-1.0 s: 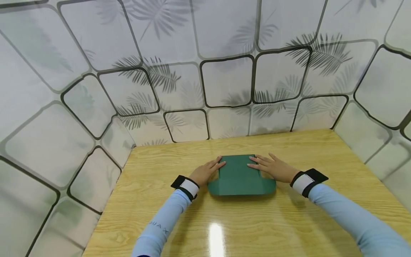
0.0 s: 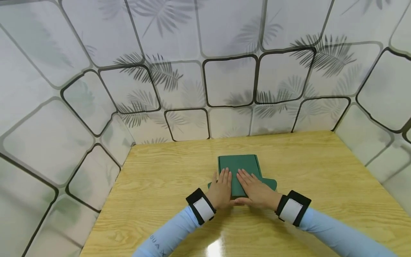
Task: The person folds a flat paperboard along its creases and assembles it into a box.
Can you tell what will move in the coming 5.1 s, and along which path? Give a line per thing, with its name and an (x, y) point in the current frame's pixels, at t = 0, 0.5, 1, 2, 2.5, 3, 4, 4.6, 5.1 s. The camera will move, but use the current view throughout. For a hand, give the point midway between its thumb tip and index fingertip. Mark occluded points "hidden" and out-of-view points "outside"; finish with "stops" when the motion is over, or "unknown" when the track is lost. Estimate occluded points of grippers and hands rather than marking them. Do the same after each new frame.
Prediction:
green paperboard box: (240, 175) (240, 175) (241, 176) (241, 175) (241, 170) (236, 160) (236, 164) stops
left hand: (236, 187) (229, 187) (229, 186) (215, 171) (217, 168) (218, 159) (205, 156) (214, 156) (216, 156)
right hand: (236, 187) (253, 187) (254, 185) (259, 169) (259, 167) (256, 162) (273, 147) (260, 150) (256, 146)

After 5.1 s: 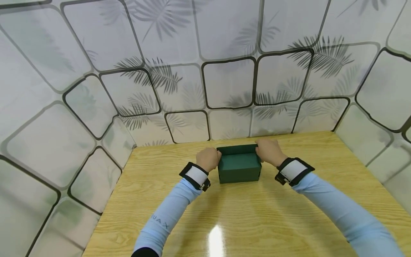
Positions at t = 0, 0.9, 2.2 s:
left hand: (216, 158) (217, 159) (221, 165)
right hand: (256, 147) (261, 144) (257, 157)

